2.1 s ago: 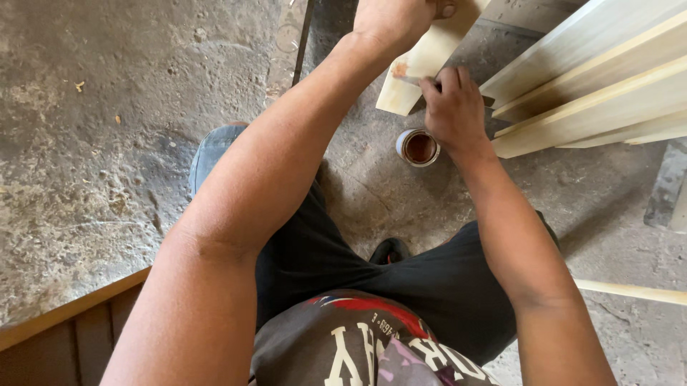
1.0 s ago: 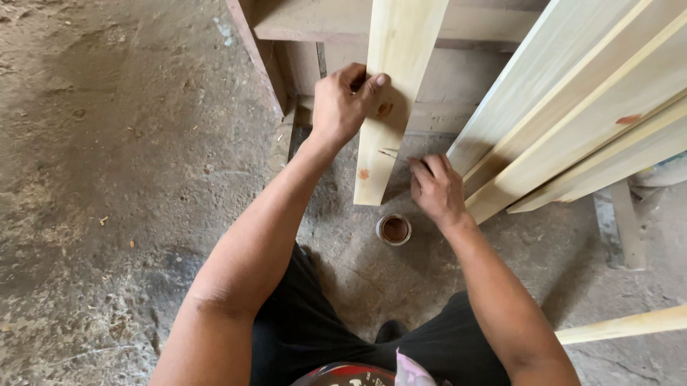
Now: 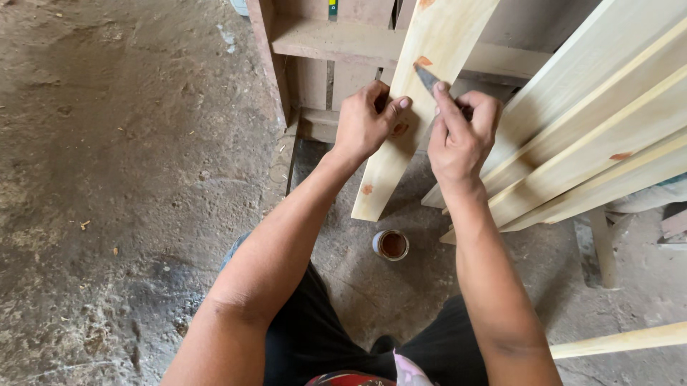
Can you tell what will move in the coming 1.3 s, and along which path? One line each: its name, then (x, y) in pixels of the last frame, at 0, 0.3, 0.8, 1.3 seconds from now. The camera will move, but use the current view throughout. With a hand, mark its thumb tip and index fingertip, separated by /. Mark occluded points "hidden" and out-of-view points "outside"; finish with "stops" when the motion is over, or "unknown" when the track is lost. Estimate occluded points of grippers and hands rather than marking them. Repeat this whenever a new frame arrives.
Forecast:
pointed putty knife: (433, 85) (424, 87) (483, 139) (523, 136)
pale wooden plank with several filler patches: (423, 80) (424, 75) (438, 85) (452, 66)
left hand: (408, 102)/(388, 103) (409, 109)/(390, 105) (432, 118)/(407, 128) (443, 123)/(419, 129)
right hand: (441, 114)/(439, 89) (439, 110)/(437, 88) (492, 163)/(492, 143) (530, 156)/(536, 134)

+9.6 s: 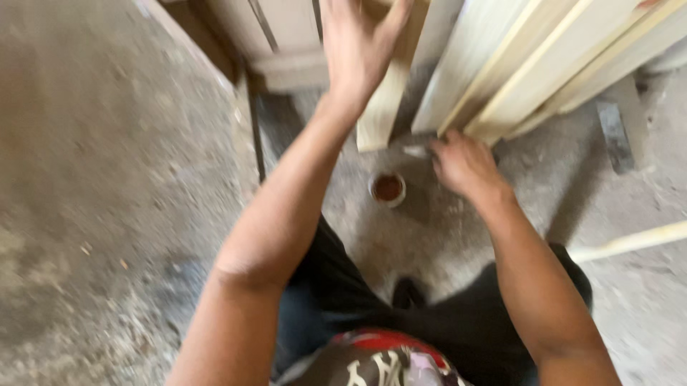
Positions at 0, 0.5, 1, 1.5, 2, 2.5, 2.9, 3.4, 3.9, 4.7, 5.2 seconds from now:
small tin of brown wood filler: (388, 189) (388, 189) (384, 178) (425, 159) hidden hidden hidden hidden hidden hidden hidden
pointed putty knife: (425, 151) (435, 133) (443, 98) (466, 118) outside hidden hidden hidden hidden hidden hidden
right hand: (439, 164)/(432, 146) (455, 139)/(443, 129) (458, 113)/(444, 100) (469, 141)/(465, 124) outside unknown

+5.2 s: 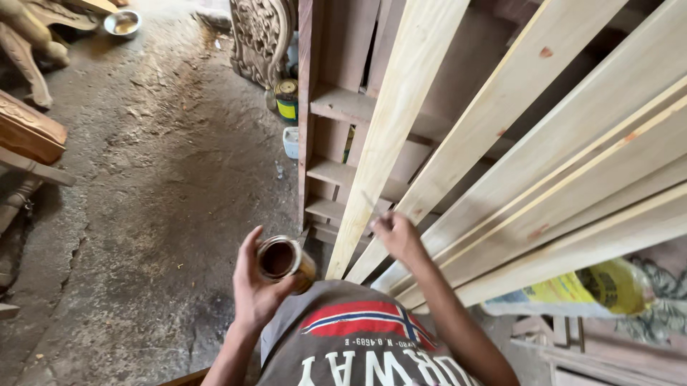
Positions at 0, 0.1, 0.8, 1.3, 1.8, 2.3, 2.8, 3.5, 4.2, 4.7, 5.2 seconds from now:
small tin of brown wood filler: (283, 263) (316, 252) (350, 231) (309, 219) (300, 216) (293, 212) (303, 205) (302, 209) (307, 205) (298, 211) (257, 245)
pointed putty knife: (377, 212) (371, 224) (373, 203) (510, 8) outside outside outside outside outside outside (461, 127)
left hand: (300, 274)/(260, 226) (331, 269)/(294, 217) (365, 261)/(347, 204) (328, 244)/(308, 194) (317, 242)/(291, 188) (309, 232)/(288, 190) (318, 227)/(300, 180) (318, 230)/(302, 187) (323, 225)/(308, 186) (313, 228)/(295, 191) (282, 257)/(243, 228)
right hand: (375, 221)/(378, 223) (368, 232)/(367, 241) (383, 215)/(370, 219) (513, 55)/(521, 27) outside outside outside outside outside outside (468, 151)/(464, 142)

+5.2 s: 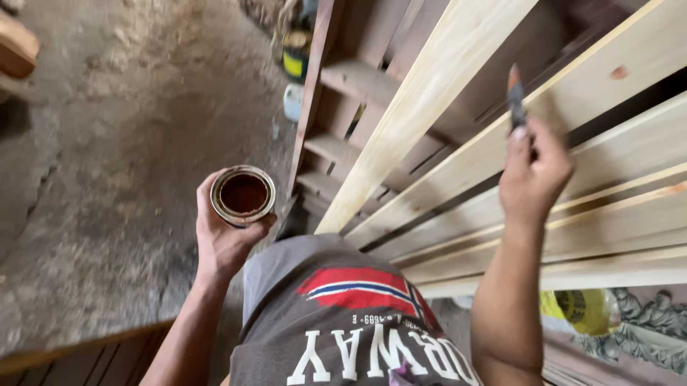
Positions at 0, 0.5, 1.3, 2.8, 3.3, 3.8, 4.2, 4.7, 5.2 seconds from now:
small tin of brown wood filler: (244, 196) (250, 302) (231, 356) (283, 258) (292, 258) stops
pointed putty knife: (517, 105) (431, 272) (360, 356) (299, 257) (301, 261) (326, 212) (331, 203) (325, 206) (322, 209)
left hand: (271, 217)/(229, 172) (280, 324)/(231, 274) (248, 378)/(215, 334) (288, 269)/(279, 248) stops
right hand: (517, 136)/(515, 124) (433, 284)/(431, 277) (368, 372)/(366, 357) (305, 261)/(301, 258) (305, 262)/(304, 260) (334, 223)/(328, 214) (342, 217)/(332, 208) (337, 217)/(327, 208) (334, 217)/(323, 209)

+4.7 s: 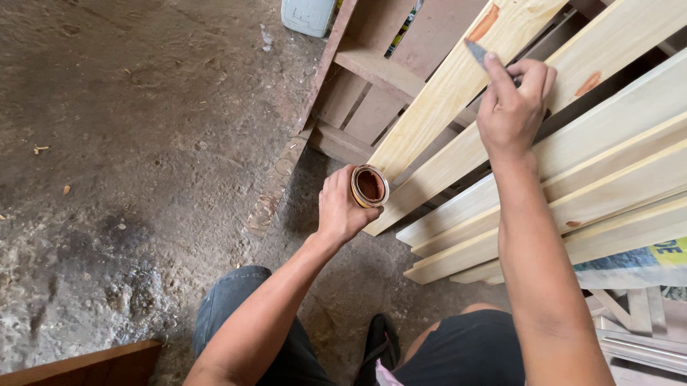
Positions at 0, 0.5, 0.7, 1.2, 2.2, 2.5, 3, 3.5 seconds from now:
pointed putty knife: (481, 57) (481, 57) (505, 28) (479, 46) (510, 19) (508, 37) (549, 16) (541, 30)
right hand: (504, 79)/(492, 55) (509, 72)/(492, 50) (522, 65)/(507, 38) (503, 63)/(487, 46) (517, 56)/(506, 32) (518, 63)/(507, 42) (569, 43)/(559, 21) (553, 59)/(541, 35)

